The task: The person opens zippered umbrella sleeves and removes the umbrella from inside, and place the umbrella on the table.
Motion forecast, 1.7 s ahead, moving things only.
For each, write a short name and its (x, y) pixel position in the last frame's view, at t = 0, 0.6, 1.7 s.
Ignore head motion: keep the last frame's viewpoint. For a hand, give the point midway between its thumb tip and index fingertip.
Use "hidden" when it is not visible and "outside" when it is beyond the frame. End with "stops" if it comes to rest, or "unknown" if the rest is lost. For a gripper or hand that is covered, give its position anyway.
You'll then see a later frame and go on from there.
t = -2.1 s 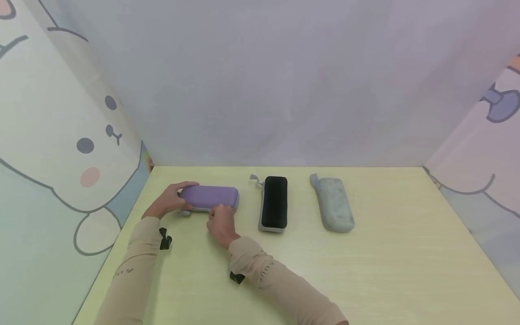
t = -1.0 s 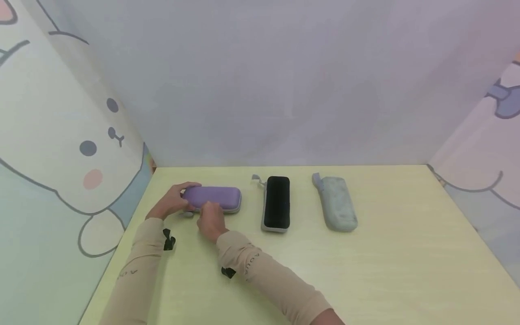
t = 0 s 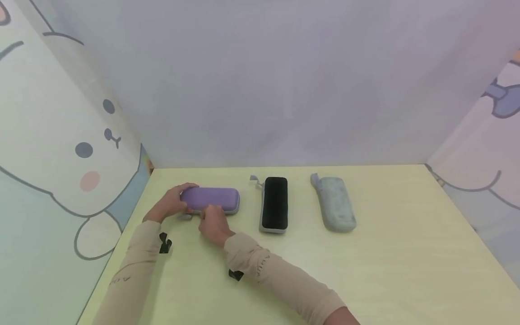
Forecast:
purple zippered umbrella case: (210, 200) (209, 199) (208, 215)
left hand: (191, 200) (187, 198) (185, 220)
right hand: (202, 228) (218, 231) (236, 194)

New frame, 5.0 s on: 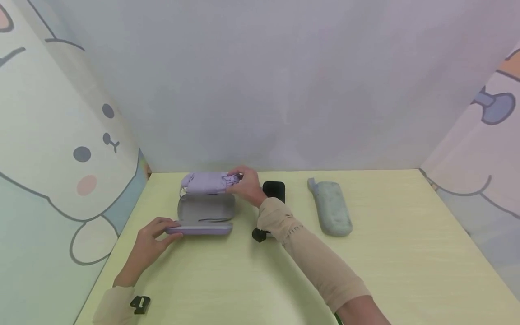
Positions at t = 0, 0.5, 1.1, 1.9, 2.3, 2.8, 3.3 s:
left hand: (176, 235) (175, 236) (174, 236) (172, 235) (172, 234) (177, 220) (196, 203)
right hand: (226, 185) (226, 180) (222, 182) (226, 182) (230, 178) (236, 171) (257, 164)

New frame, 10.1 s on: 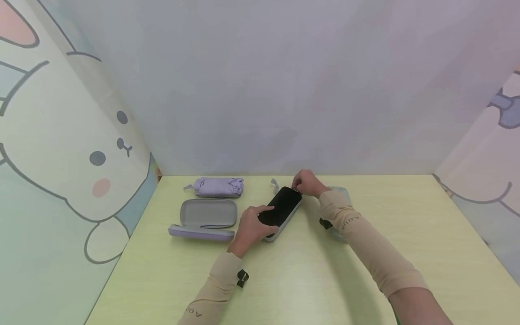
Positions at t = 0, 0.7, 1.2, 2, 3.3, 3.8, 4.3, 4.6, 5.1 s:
right hand: (297, 189) (299, 189) (300, 190) (302, 192) (301, 198) (300, 198) (297, 198) stops

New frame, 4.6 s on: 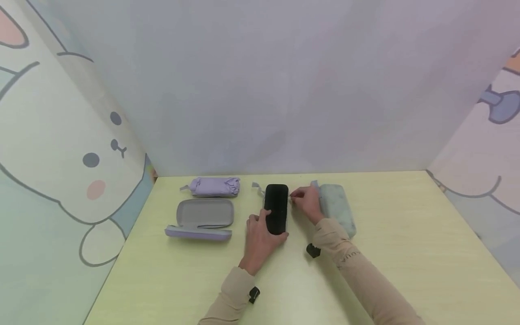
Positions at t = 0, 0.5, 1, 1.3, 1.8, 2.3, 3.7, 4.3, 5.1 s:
right hand: (293, 198) (294, 200) (294, 203) (294, 204) (293, 206) (293, 209) (293, 216) (293, 222) (293, 230)

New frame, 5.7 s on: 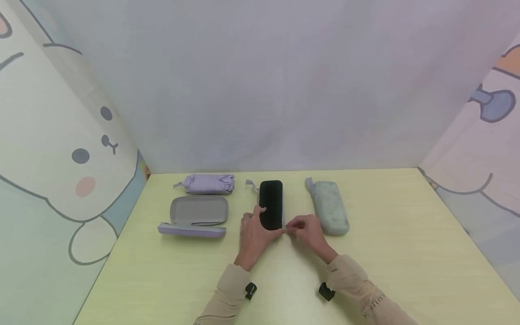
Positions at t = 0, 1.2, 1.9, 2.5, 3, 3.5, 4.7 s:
left hand: (275, 221) (266, 213) (274, 220) (276, 218) (277, 219) (267, 208) (261, 205)
right hand: (288, 232) (290, 235) (293, 235) (296, 237) (297, 237) (298, 235) (305, 229)

